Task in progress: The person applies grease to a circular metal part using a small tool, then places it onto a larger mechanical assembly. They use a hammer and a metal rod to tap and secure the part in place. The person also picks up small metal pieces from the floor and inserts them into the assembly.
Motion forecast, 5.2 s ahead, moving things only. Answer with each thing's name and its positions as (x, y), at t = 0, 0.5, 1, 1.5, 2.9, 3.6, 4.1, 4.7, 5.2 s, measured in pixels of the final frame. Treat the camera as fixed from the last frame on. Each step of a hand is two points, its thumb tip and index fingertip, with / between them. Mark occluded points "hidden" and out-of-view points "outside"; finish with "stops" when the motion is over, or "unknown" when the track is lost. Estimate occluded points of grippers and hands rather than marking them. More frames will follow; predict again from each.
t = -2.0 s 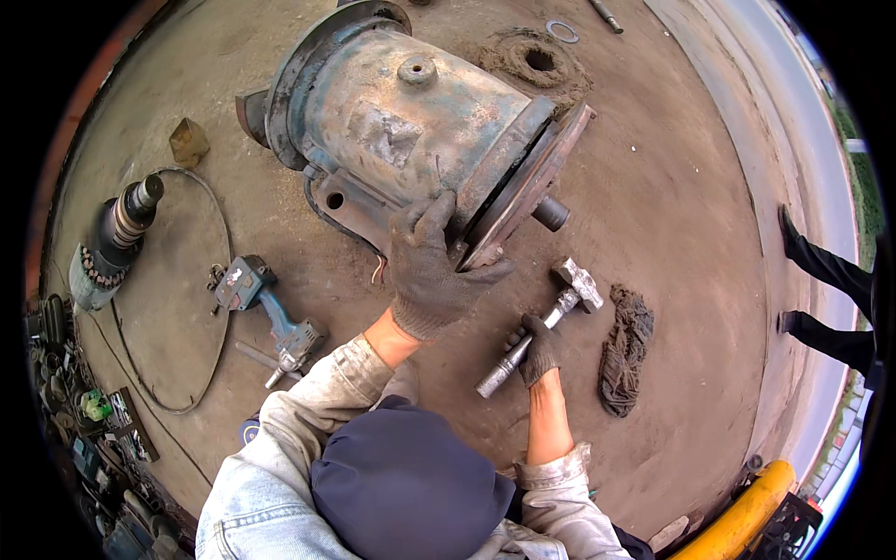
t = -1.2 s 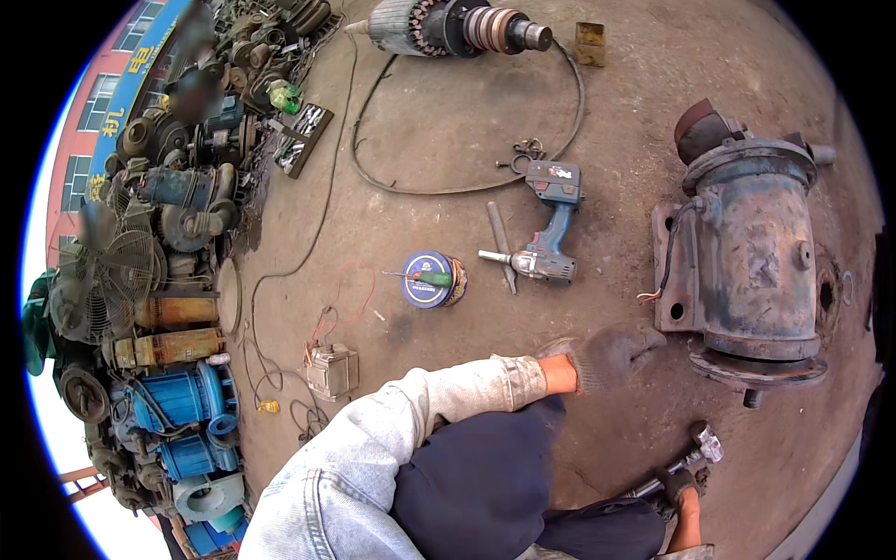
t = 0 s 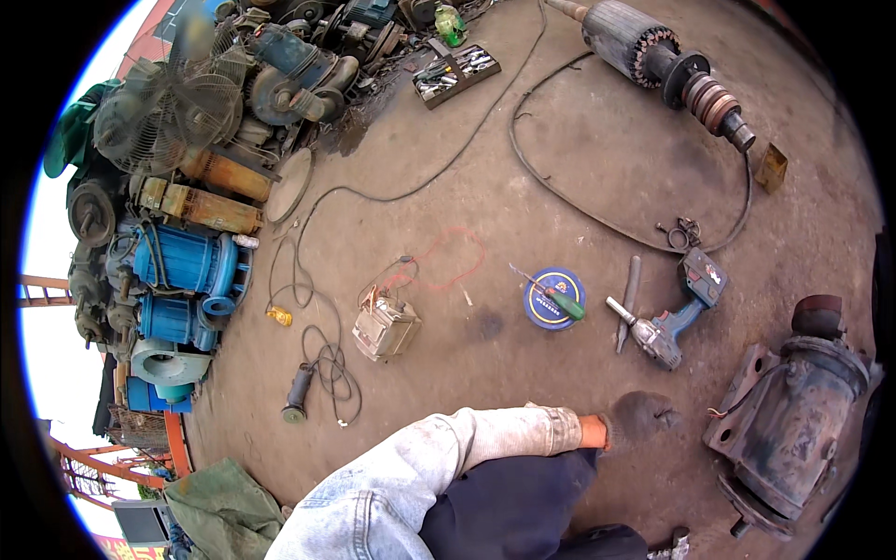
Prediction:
left hand: (673, 418)/(662, 415) (661, 414)/(669, 410) (664, 419)/(673, 417) (672, 425)/(677, 421) (346, 485)/(344, 480) (512, 347)/(500, 356) (694, 200)/(682, 215) (785, 149)/(786, 157) (679, 6)/(685, 8)
right hand: (643, 526)/(645, 540) (625, 557)/outside (622, 543)/(618, 556) (625, 544)/(622, 556) outside outside (841, 465)/(831, 482) unknown

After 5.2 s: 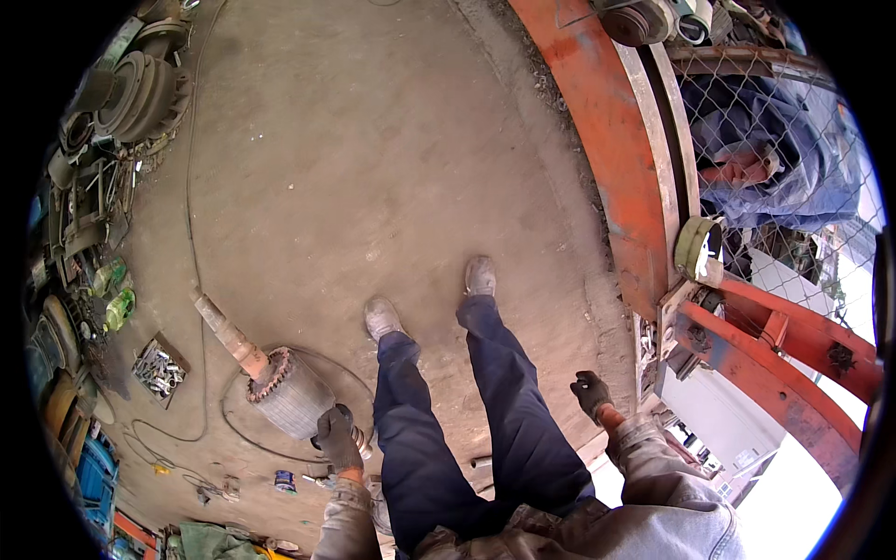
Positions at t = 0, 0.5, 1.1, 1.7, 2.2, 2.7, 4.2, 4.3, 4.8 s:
left hand: (333, 413)/(339, 416) (501, 263)/(499, 257) (513, 243)/(510, 240) (481, 244)/(492, 252) (504, 245)/(508, 246) (505, 246)/(507, 247) (516, 247)/(522, 250) (514, 248)/(515, 247) (522, 250)/(517, 242)
right hand: (565, 387)/(569, 376) (547, 128)/(555, 122) (542, 122)/(540, 122) (522, 227)/(520, 215) (567, 122)/(581, 122) (569, 109)/(575, 111) (547, 197)/(539, 198) (569, 179)/(557, 181) (564, 262)/(565, 263)

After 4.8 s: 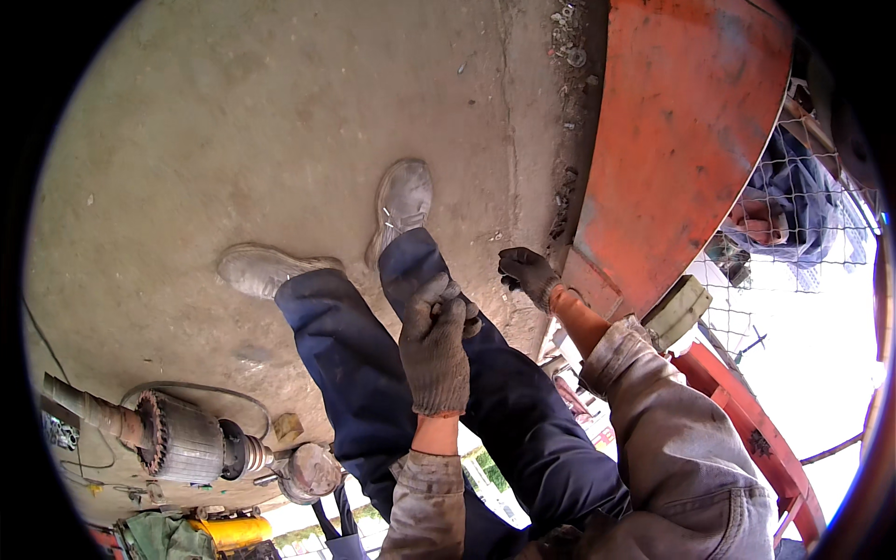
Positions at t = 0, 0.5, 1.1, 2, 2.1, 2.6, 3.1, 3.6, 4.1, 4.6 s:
left hand: (457, 301)/(450, 281) (436, 292)/(447, 288) (425, 286)/(428, 282) (435, 307)/(426, 290) (444, 309)/(435, 292) (451, 311)/(443, 294) (439, 307)/(433, 291) (430, 303)/(428, 285) (441, 293)/(437, 277) (446, 276)/(437, 263)
right hand: (499, 260)/(498, 257) (487, 272)/(486, 267) (508, 239)/(509, 233) (549, 207)/(553, 204) (550, 201)/(553, 200) (552, 199)/(554, 199) (559, 134)/(558, 140) (557, 107)/(563, 104) (566, 50)/(564, 58) (446, 227)/(446, 212)

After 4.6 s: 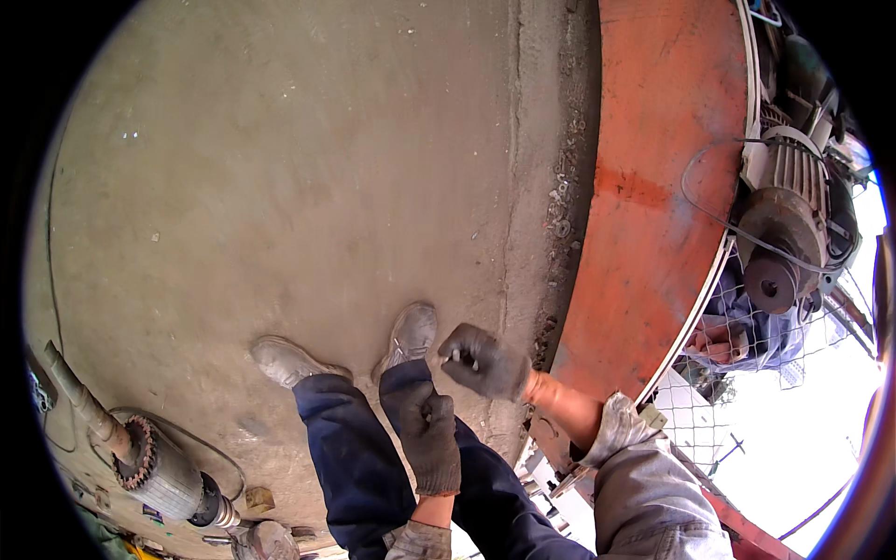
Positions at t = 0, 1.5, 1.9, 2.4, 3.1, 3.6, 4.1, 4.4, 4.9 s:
small gray steel bolt: (454, 356) (475, 432) hidden hidden hidden hidden hidden hidden hidden
left hand: (441, 400)/(435, 390) (447, 422)/(446, 429) (452, 445)/(456, 441) (460, 463)/(463, 457) (447, 457)/(453, 452) (447, 472)/(453, 465) (453, 489)/(460, 484) (452, 473)/(458, 465) (465, 478)/(467, 469)
right hand: (446, 364)/(448, 352) (455, 445)/(452, 429) (472, 417)/(467, 405) (483, 392)/(482, 378) (511, 248)/(532, 221) (537, 252)/(547, 242) (555, 220)/(562, 224) (558, 219)/(561, 223) (434, 389)/(432, 393)

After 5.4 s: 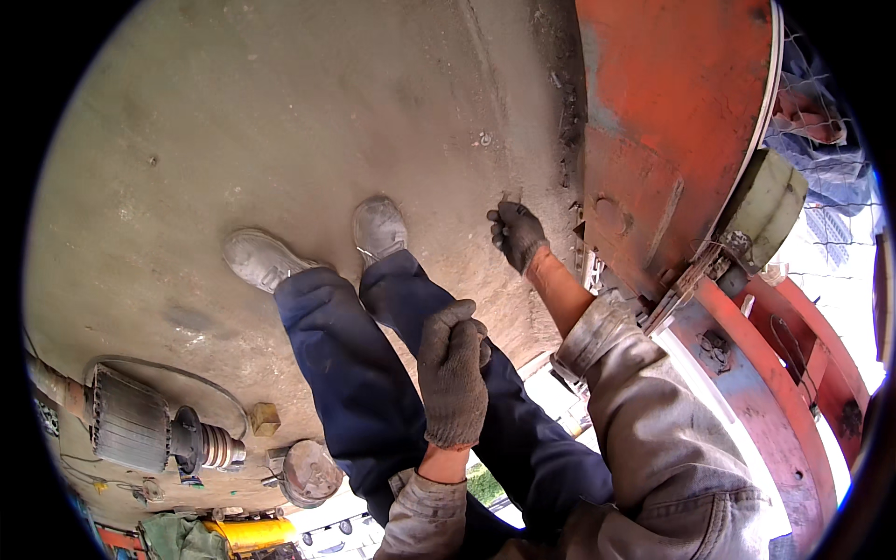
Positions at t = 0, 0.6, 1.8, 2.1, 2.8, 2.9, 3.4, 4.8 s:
small gray steel bolt: hidden hidden outside (393, 537) (453, 343) (476, 331) (473, 336) (469, 336)
small rusty bolt: (504, 202) (479, 255) (480, 525) (426, 491) (524, 114) hidden hidden hidden
left hand: (472, 324)/(475, 309) (469, 332)/(467, 319) outside (368, 536)/(378, 530) (442, 348)/(445, 335) (462, 340)/(464, 327) stops
right hand: (500, 201)/(498, 206) (489, 262)/(481, 251) (499, 534)/(473, 514) (453, 505)/(423, 479) (525, 118)/(520, 114) (536, 94)/(534, 90) (569, 169)/(562, 160) (552, 178)/(551, 170)

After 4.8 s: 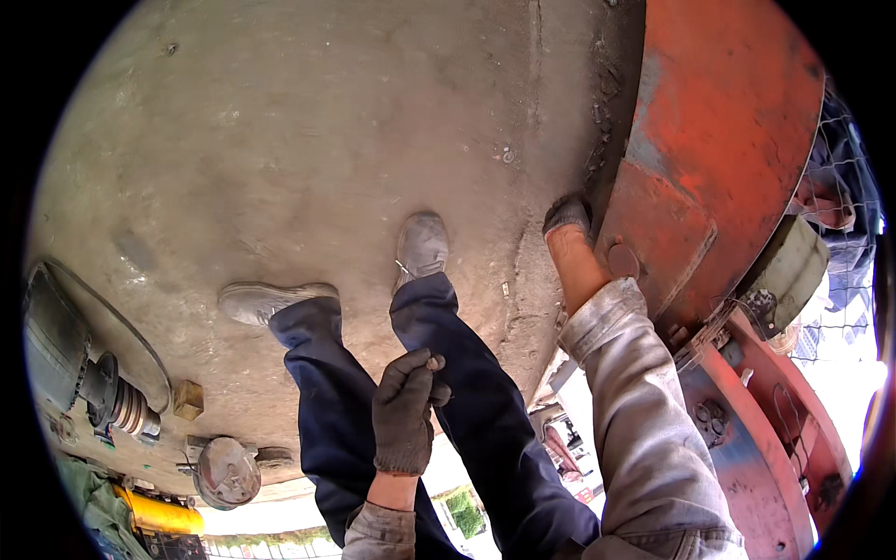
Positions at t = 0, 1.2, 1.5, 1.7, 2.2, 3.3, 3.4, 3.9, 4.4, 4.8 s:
small rusty bolt: hidden hidden hidden hidden (439, 369) hidden hidden hidden hidden outside
left hand: (422, 371)/(426, 356) (427, 369)/(430, 354) (424, 364)/(427, 350) (423, 365)/(427, 350) (404, 393)/(421, 382) outside outside outside (318, 528)/(319, 527) (275, 538)/(272, 540)
right hand: (553, 219)/(553, 212) (573, 214)/(577, 201) (569, 215)/(571, 206) (560, 209)/(562, 201) (460, 378)/(455, 368) unknown

